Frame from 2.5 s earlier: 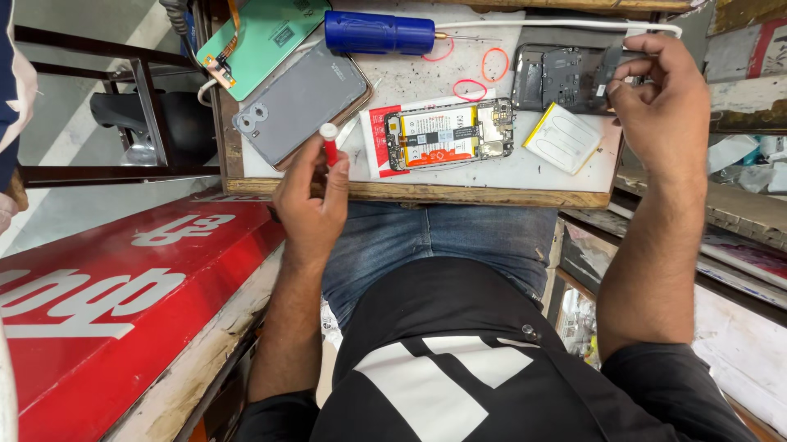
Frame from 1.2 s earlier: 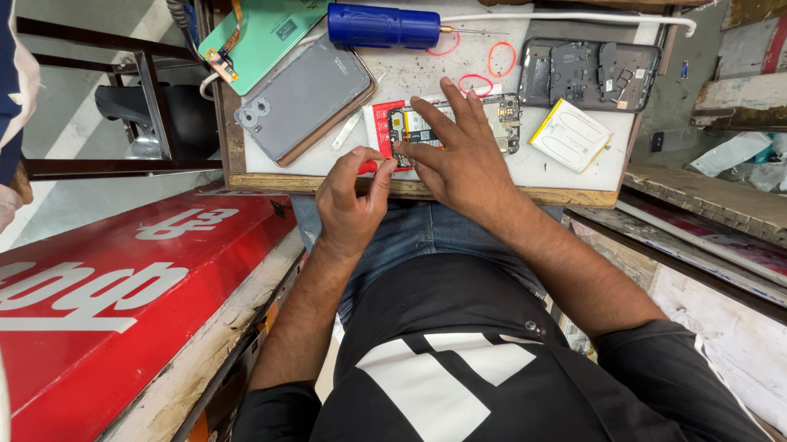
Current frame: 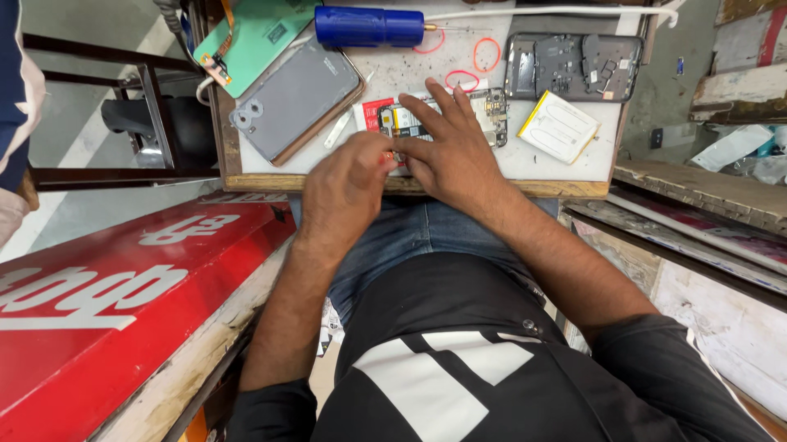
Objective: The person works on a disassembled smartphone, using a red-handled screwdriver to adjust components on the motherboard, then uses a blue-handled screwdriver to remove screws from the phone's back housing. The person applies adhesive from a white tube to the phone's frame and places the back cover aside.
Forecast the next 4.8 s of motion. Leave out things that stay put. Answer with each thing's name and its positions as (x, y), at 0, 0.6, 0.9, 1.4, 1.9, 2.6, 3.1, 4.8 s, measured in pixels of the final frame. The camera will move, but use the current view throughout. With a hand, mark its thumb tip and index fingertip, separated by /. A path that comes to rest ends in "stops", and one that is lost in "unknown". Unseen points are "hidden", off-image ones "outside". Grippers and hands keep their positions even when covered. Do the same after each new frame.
small red-handled screwdriver: (389, 158) (392, 157) hidden hidden hidden hidden (384, 148) (459, 67)
left hand: (392, 162)/(385, 140) (391, 166)/(382, 141) (405, 156)/(390, 133) (403, 161)/(413, 142) (394, 180)/(419, 161) (395, 183)/(423, 164) (387, 170)/(415, 148) outside
right hand: (410, 164)/(395, 146) (414, 162)/(399, 148) (414, 162)/(397, 146) (408, 166)/(399, 146) (416, 166)/(396, 144) (409, 171)/(397, 150) (412, 167)/(397, 144) (569, 72)/(572, 48)

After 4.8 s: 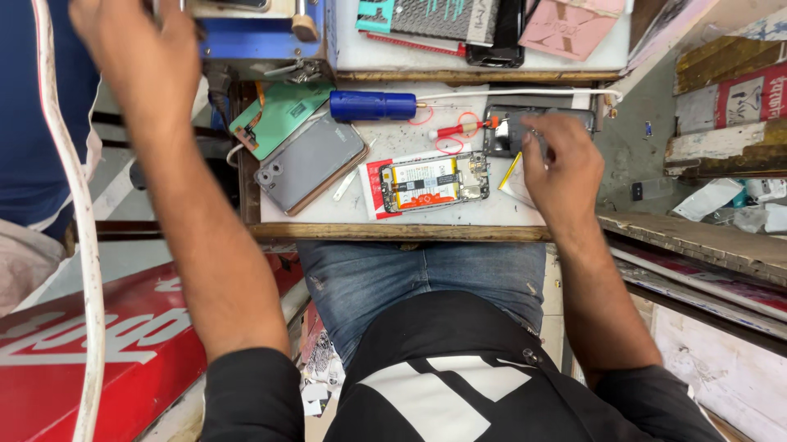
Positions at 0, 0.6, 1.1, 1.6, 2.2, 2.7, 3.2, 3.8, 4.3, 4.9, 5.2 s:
thin white charging cable: (234, 153) (240, 192) (222, 167) (280, 215) (239, 368) (337, 261) (332, 256) (219, 167) (216, 165) (219, 151) (221, 149)
left hand: (171, 4)/outside (240, 269)/(232, 268) (296, 286)/(295, 284) (309, 331)/(305, 324) (311, 368)/(345, 375) (317, 270)/(328, 271) (395, 259)/(396, 238) (361, 199)/(358, 188) (361, 195)/(359, 185) (355, 189)/(362, 179) (355, 189)/(363, 177)
right hand: (529, 138)/(528, 121) (342, 11)/outside outside outside (416, 384)/(412, 364) (428, 300)/(420, 290) (433, 262)/(426, 242) (455, 200)/(449, 176) stops

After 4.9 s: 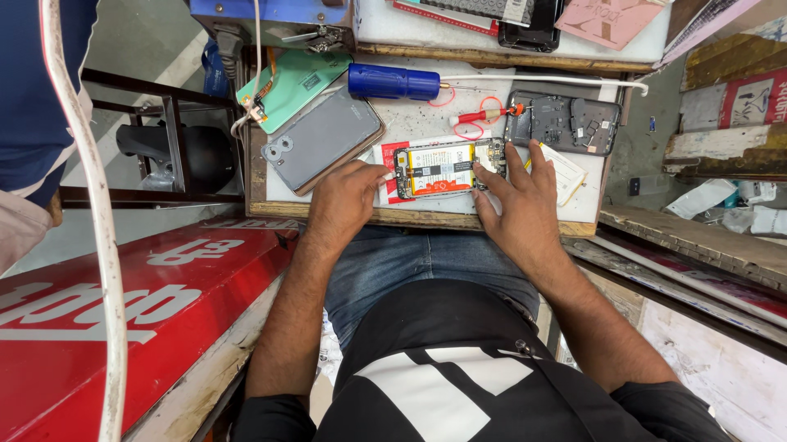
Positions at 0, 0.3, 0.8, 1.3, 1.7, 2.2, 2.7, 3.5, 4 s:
opened black smartphone with OVMI screen film: (449, 169) (449, 169) (449, 170) (450, 169) (455, 169) (477, 163) (494, 141) (575, 167) (581, 149)
thin white charging cable: (236, 133) (239, 131) (242, 126) (241, 127) (342, 218) (342, 218) (342, 218) (506, 219) (360, 260)
left hand: (377, 180)/(385, 170) (377, 180)/(386, 168) (382, 184)/(390, 174) (382, 181)/(391, 173) (467, 200)/(479, 159) (490, 186)/(503, 158) (488, 155)/(502, 130) (492, 227)/(495, 193) (338, 272)/(326, 251)
right hand: (476, 196)/(476, 169) (475, 195)/(477, 166) (477, 194)/(478, 163) (473, 203)/(478, 165) (516, 195)/(525, 163) (561, 191)/(562, 169) (508, 149)/(514, 128) (604, 146)/(594, 142) (596, 114)/(586, 115)

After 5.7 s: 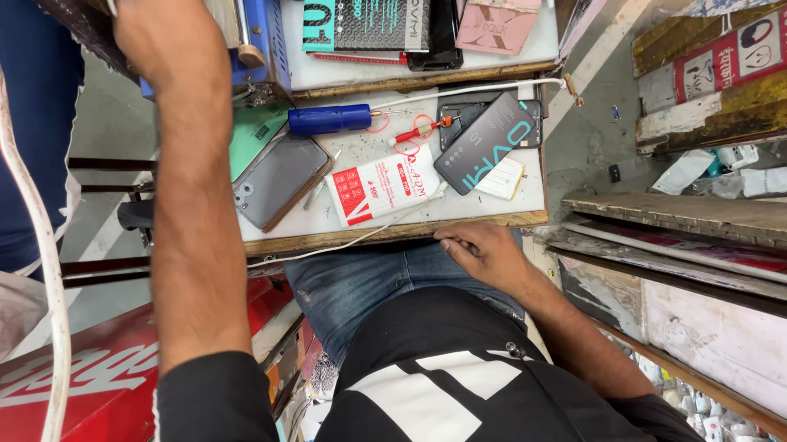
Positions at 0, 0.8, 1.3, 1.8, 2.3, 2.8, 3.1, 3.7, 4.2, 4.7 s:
backless grey smartphone with yellow-edged battery: hidden (459, 238) (442, 224) (450, 136) (443, 132) stops
blue-handled electric screwdriver: (330, 119) (330, 119) (336, 117) (370, 284) (385, 282) (386, 281) (386, 281) (385, 279) stops
right hand: (443, 246)/(439, 234) (465, 220)/(423, 222) (481, 191)/(420, 192) (505, 122)/(432, 98) (495, 125)/(427, 96) (492, 124)/(429, 95) (493, 123)/(433, 93) (497, 128)/(426, 100) (499, 129)/(425, 101) (484, 134)/(423, 106)

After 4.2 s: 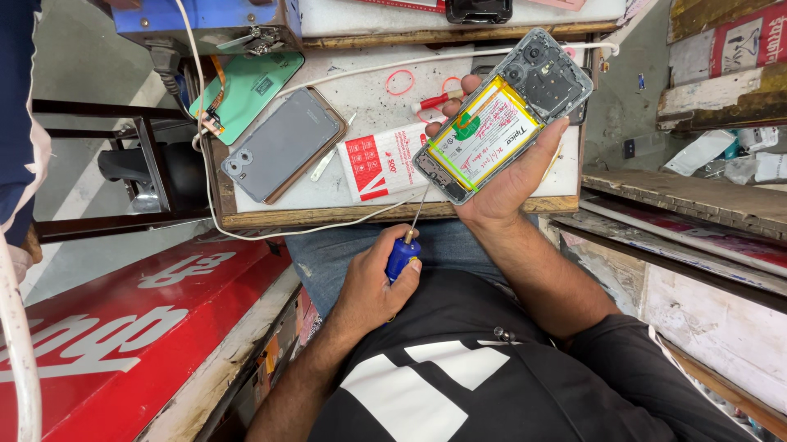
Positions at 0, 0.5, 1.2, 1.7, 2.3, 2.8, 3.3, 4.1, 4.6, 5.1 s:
backless grey smartphone with yellow-edged battery: (503, 115) (506, 120) (531, 135) (533, 137) (523, 142) (526, 123) (518, 129) (519, 128) (513, 125) (477, 152)
blue-handled electric screwdriver: (398, 265) (400, 268) (436, 272) (436, 267) (426, 266) (414, 265) (417, 269) (411, 265) (372, 252) (393, 254)
left hand: (417, 264)/(411, 230) (418, 258)/(415, 228) (446, 246)/(445, 220) (442, 235)/(446, 214) (436, 239)/(434, 213) (428, 245)/(426, 220) (428, 246)/(426, 222) (425, 245)/(423, 218) (389, 246)/(374, 210) (410, 256)/(396, 210)
right hand: (573, 122)/(481, 78) (560, 131)/(482, 86) (566, 157)/(574, 83) (557, 164)/(575, 83) (565, 171)/(566, 90) (576, 139)/(558, 67) (562, 151)/(546, 74) (568, 143)/(542, 71) (565, 110)/(503, 68) (477, 152)/(446, 114)

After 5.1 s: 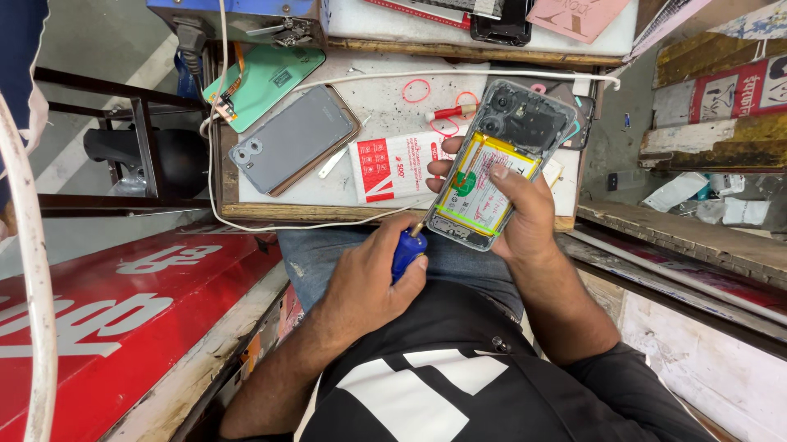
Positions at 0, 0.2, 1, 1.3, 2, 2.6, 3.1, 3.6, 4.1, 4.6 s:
backless grey smartphone with yellow-edged battery: (499, 166) (488, 175) (482, 175) (478, 177) (472, 182) (469, 180) (462, 187) (461, 187) (456, 197) (479, 213)
blue-handled electric screwdriver: (406, 258) (408, 248) (413, 237) (408, 234) (405, 239) (401, 246) (400, 234) (398, 232) (390, 227) (362, 236)
left hand: (422, 262)/(412, 215) (425, 250)/(411, 204) (431, 238)/(413, 195) (425, 236)/(407, 195) (420, 242)/(400, 201) (415, 249)/(395, 209) (414, 239)/(392, 197) (413, 236)/(389, 195) (405, 232)/(385, 189) (378, 244)/(368, 196)
right hand: (502, 166)/(470, 127) (485, 175)/(459, 136) (481, 177)/(464, 125) (475, 177)/(455, 128) (471, 179)/(446, 145) (470, 178)/(443, 149) (462, 184)/(433, 155) (459, 184)/(428, 162) (455, 193)/(425, 172) (484, 213)/(449, 198)

